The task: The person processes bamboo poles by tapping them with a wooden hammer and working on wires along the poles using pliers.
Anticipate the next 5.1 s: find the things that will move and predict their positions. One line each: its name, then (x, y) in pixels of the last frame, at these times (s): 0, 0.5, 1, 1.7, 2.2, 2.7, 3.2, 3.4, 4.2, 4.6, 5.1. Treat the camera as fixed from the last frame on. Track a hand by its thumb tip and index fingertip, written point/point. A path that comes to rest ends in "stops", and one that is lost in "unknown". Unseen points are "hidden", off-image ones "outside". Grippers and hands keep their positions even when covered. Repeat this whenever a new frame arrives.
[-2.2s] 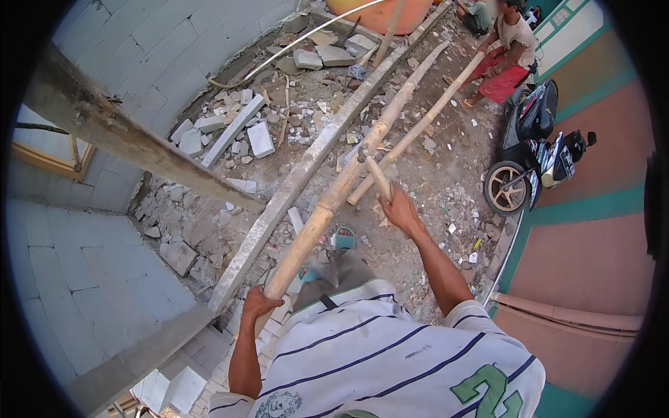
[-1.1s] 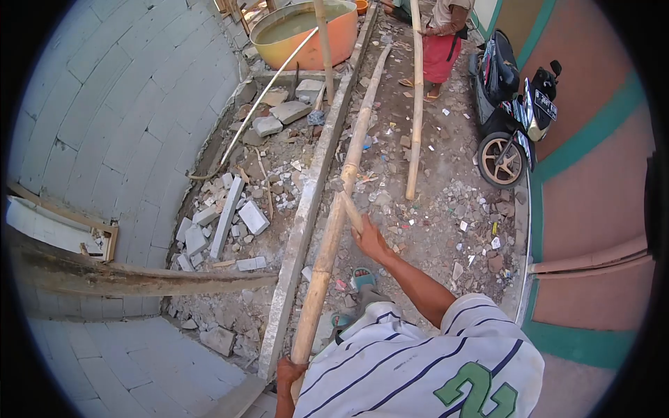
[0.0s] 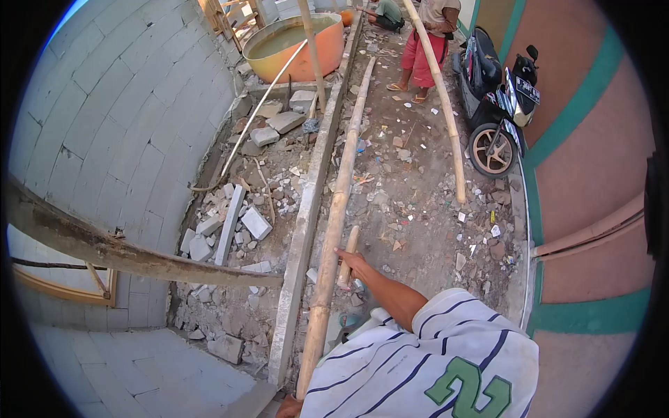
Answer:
long bamboo pole: (328, 266) (325, 279) (324, 269) (332, 235) (342, 208) (366, 229) (372, 247) (371, 265) (366, 292) (360, 303) (365, 279)
wooden-handled hammer: (349, 254) (343, 267) (336, 297) (332, 325) (399, 250) (378, 217) (384, 259) (384, 287) (419, 278) (443, 255) (431, 248)
metal pliers: hidden hidden hidden hidden hidden hidden (331, 358) (323, 294) (352, 299) (347, 306) (350, 307)
left hand: (303, 402)/(296, 396) (295, 410)/(292, 404) (268, 358)/(270, 363) (337, 263)/(323, 268) (326, 322)/(306, 321) (363, 364)/(342, 364) (361, 358)/(343, 367) (355, 300)/(337, 306) (369, 305)/(355, 304) (362, 312)/(350, 311) (363, 314)/(351, 313)
right hand: (335, 250)/(339, 255) (328, 263)/(332, 266) (323, 292)/(320, 295) (316, 323)/(315, 326) (386, 250)/(386, 251) (365, 212)/(368, 217) (370, 258)/(372, 263) (370, 287)/(371, 291) (412, 279)/(413, 280) (437, 258)/(439, 258) (427, 257)/(431, 256)

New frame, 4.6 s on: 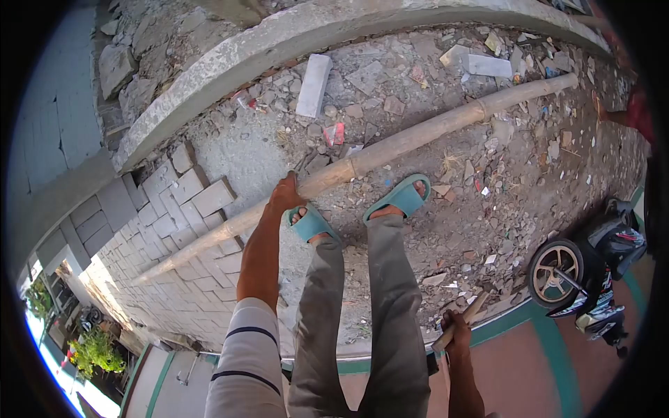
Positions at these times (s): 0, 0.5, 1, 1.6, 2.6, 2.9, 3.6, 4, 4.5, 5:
long bamboo pole: (319, 181) (364, 162) (364, 162) (364, 162) (509, 97) (522, 100) (521, 129) (522, 132) (522, 137) (510, 138)
wooden-handled hammer: (461, 321) (470, 294) (503, 293) (541, 290) hidden hidden (577, 197) (575, 187) (593, 198) (569, 189)
metal pliers: (300, 167) (300, 171) (409, 130) (505, 114) hidden hidden hidden hidden hidden hidden
left hand: (303, 203)/(293, 178) (302, 201)/(291, 181) (407, 141)/(395, 141) (502, 131)/(503, 113) (503, 140)/(498, 123) (507, 143)/(500, 126) (532, 172)/(521, 158) (537, 171)/(523, 157) (535, 175)/(520, 159) (520, 174)/(510, 165)
right hand: (455, 312)/(454, 312) (455, 301)/(456, 299) (495, 292)/(492, 292) (540, 285)/(537, 286) (533, 215)/(530, 217) (530, 218)/(529, 215) (570, 208)/(574, 204) (567, 202)/(571, 198) (583, 210)/(588, 208) (563, 203)/(567, 201)

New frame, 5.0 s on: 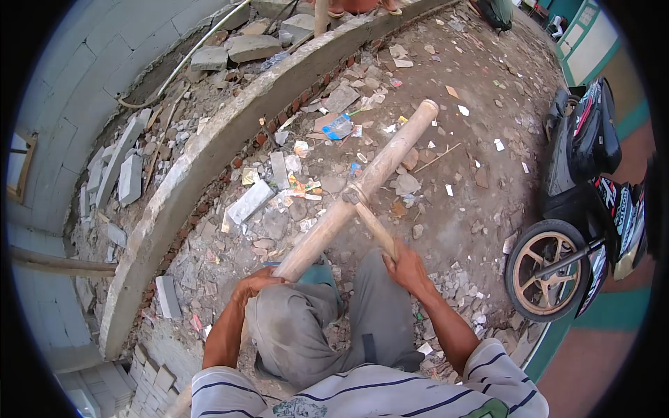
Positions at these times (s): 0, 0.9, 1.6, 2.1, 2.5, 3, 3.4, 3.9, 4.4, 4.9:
long bamboo pole: (319, 238) (284, 255) (244, 305) stops
wooden-handled hammer: (377, 230) (435, 267) (416, 267) (371, 207) (272, 239) (252, 200) (350, 205) (354, 265) (356, 256) (347, 265)
metal pliers: hidden (272, 241) (259, 214) (289, 207) (298, 198) (315, 181) (323, 148) (297, 144) (304, 152) (310, 160)
left hand: (285, 282)/(291, 277) (289, 267)/(275, 250) (265, 248)/(257, 230) (294, 221)/(294, 209) (262, 210)/(282, 247) (239, 173)/(270, 183) (328, 188)/(345, 199) (340, 254)/(350, 261) (347, 242)/(357, 249) (338, 250)/(350, 258)
right hand: (385, 253)/(394, 243) (427, 278)/(428, 279) (408, 282)/(408, 280) (368, 228)/(376, 214) (287, 225)/(292, 215) (309, 156)/(304, 177) (321, 154)/(312, 157) (303, 160)/(304, 160) (300, 164)/(302, 165) (299, 163)/(303, 167)

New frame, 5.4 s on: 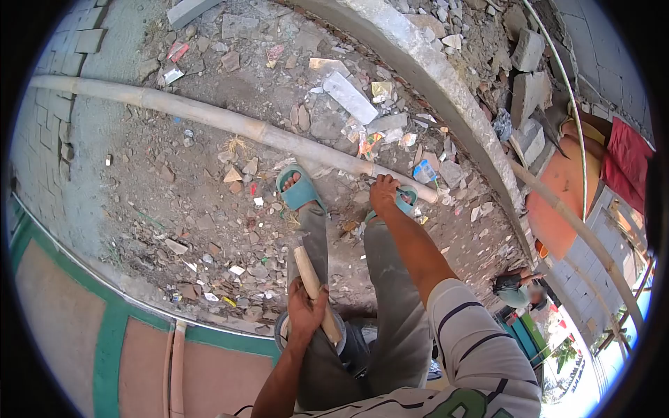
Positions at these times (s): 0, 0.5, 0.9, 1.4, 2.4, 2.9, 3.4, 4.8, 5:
wooden-handled hammer: (316, 293) (324, 296) (337, 296) (344, 294) (276, 331) (176, 339) (155, 321) hidden hidden
metal pliers: (389, 185) (380, 186) (369, 197) (372, 202) (351, 349) (226, 367) (70, 223) hidden hidden
left hand: (325, 288)/(317, 285) (333, 288)/(326, 290) (345, 291)/(336, 292) (346, 284)/(338, 287) (282, 328)/(282, 324) (176, 338)/(179, 333) (154, 320)/(162, 321) unknown
right hand: (375, 196)/(380, 186) (370, 196)/(373, 190) (365, 206)/(370, 197) (372, 206)/(376, 198) (358, 361)/(353, 342) (234, 378)/(231, 360) (67, 243)/(76, 221) unknown

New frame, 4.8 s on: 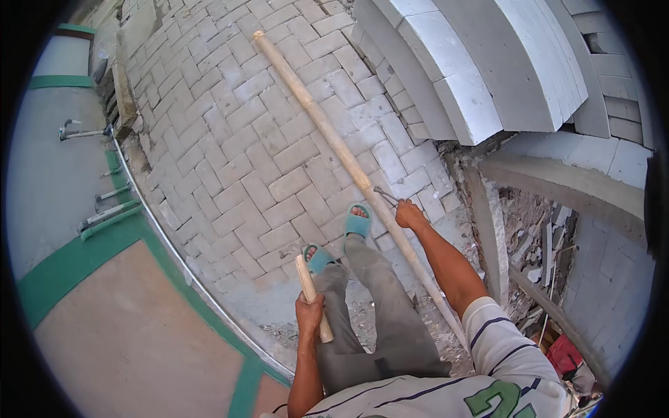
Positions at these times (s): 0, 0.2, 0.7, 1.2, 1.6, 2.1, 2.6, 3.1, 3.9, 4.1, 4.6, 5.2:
wooden-handled hammer: (311, 296) (294, 266) (265, 220) (261, 210) (263, 221) (272, 225) (291, 223) (278, 139) (208, 127) (209, 122) (211, 118) (212, 115)
metal pliers: (390, 199) (373, 169) (369, 153) (351, 148) (344, 146) (340, 147) (367, 135) (330, 165) (298, 44) (295, 46) (296, 50) (292, 52)
left hand: (321, 294)/(319, 294) (304, 265)/(302, 265) (273, 219)/(270, 224) (271, 208)/(269, 214) (272, 220)/(271, 225) (282, 224)/(281, 229) (301, 220)/(299, 227) (294, 127)/(289, 138) (216, 124)/(214, 128) (217, 118)/(215, 123) (218, 114)/(215, 120) (220, 111)/(217, 116)
right hand: (400, 214)/(403, 204) (383, 187)/(387, 179) (368, 160)/(375, 156) (354, 155)/(361, 148) (346, 150)/(352, 145) (345, 148)/(350, 145) (381, 143)/(385, 141) (355, 187)/(354, 172) (301, 45)/(306, 41) (299, 47)/(303, 43) (300, 49)/(303, 46) (296, 51)/(299, 50)

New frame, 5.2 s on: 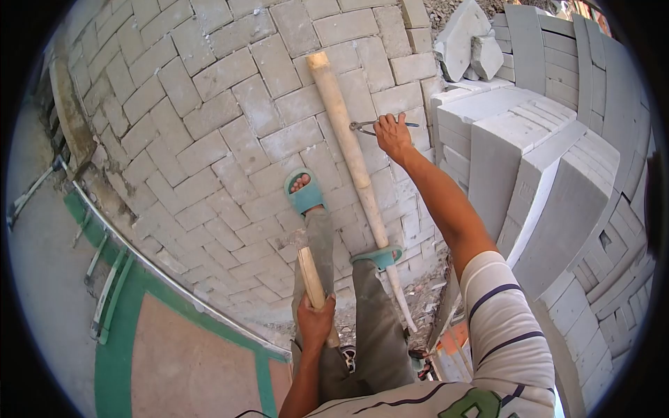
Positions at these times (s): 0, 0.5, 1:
metal pliers: (372, 126) (360, 143) (351, 139)
right hand: (381, 132)/(381, 126) (363, 149)/(367, 145) (352, 148)/(358, 143)

